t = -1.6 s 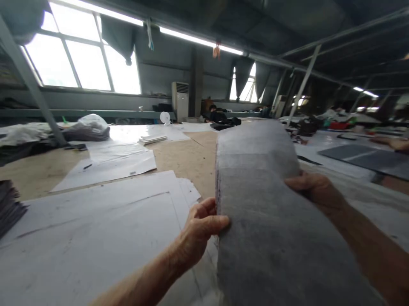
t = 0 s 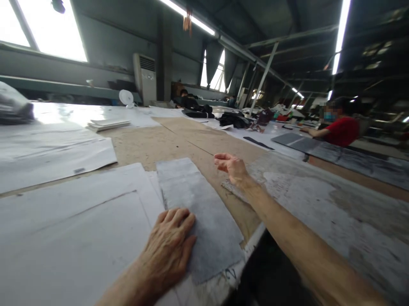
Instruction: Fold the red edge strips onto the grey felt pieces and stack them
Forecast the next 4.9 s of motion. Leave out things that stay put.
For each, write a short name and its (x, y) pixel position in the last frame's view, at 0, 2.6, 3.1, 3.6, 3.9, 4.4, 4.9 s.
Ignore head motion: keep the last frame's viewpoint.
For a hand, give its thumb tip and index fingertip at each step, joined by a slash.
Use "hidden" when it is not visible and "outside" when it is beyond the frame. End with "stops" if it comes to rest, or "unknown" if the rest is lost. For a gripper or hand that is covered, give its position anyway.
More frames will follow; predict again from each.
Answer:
stack of grey felt pieces: (195, 212) (187, 205) stops
grey felt piece with red edge: hidden (215, 213) outside outside outside outside outside
left hand: (191, 235)/(198, 221) (140, 209)/(146, 216) (82, 297)/(89, 271) (83, 293)/(99, 261) (90, 280)/(111, 266) (85, 283)/(114, 262) (88, 281)/(114, 263)
right hand: (208, 161)/(207, 160) (224, 245)/(216, 232) unknown

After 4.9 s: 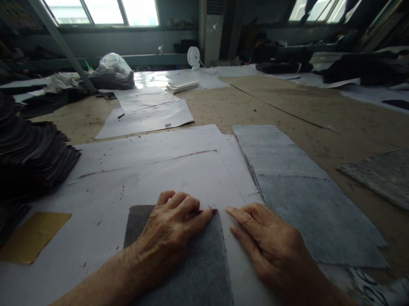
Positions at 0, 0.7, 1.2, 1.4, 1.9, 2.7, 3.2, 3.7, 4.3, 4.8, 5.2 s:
grey felt piece with red edge: (182, 263) (176, 269) (173, 265) (174, 264) (160, 261) (158, 251) (155, 245) (155, 247) (160, 253) (171, 238) (171, 236)
left hand: (199, 217)/(215, 212) (167, 213)/(188, 207) (171, 217)/(185, 209) (171, 218)/(184, 210) (148, 213)/(167, 211) (136, 215)/(154, 207) (117, 227)/(126, 232) (116, 230)/(116, 237) (122, 212)/(131, 200) (146, 213)/(153, 216) (143, 195)/(140, 205)
right hand: (238, 224)/(224, 210) (233, 228)/(212, 216) (230, 225)/(206, 214) (238, 212)/(226, 210) (186, 223)/(177, 214) (157, 221)/(151, 221) (168, 215)/(142, 204) (168, 216)/(134, 205) (181, 207)/(180, 210) (168, 215)/(175, 214) (196, 186)/(201, 191)

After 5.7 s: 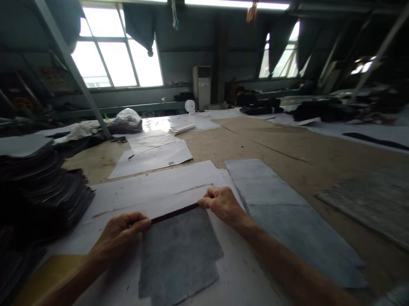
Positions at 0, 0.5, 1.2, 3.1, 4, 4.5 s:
grey felt piece with red edge: (179, 253) (167, 208) (170, 206) stops
grey felt piece with red edge: hidden (290, 233) (305, 236) outside outside outside
left hand: (150, 221)/(147, 229) (159, 186)/(157, 181) (249, 232)/(257, 229) (175, 258)/(187, 247) (174, 264)/(189, 259) (146, 264)/(166, 255)
right hand: (199, 195)/(205, 203) (294, 256)/(283, 246) (325, 269)/(313, 277) outside (195, 259)/(190, 259) (188, 262)/(178, 255)

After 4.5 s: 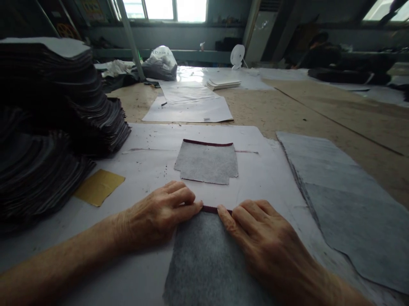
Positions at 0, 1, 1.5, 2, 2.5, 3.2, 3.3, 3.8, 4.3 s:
grey felt piece with red edge: (219, 259) (203, 240) (210, 251) (242, 258) (248, 253) (249, 250) (250, 251) (248, 255) (245, 260)
left hand: (184, 207)/(206, 207) (165, 232)/(188, 218) (165, 229)/(189, 219) (218, 222)/(232, 207) (256, 211)/(273, 214) (253, 220)/(277, 216) (254, 225)/(279, 218) (261, 230)/(282, 226) (237, 228)/(270, 224)
right hand: (234, 223)/(218, 211) (229, 216)/(191, 199) (238, 222)/(204, 206) (310, 264)/(276, 233) (303, 253)/(271, 222) (302, 247)/(273, 219) (307, 241)/(279, 220) (309, 240)/(282, 219) (303, 242)/(275, 225)

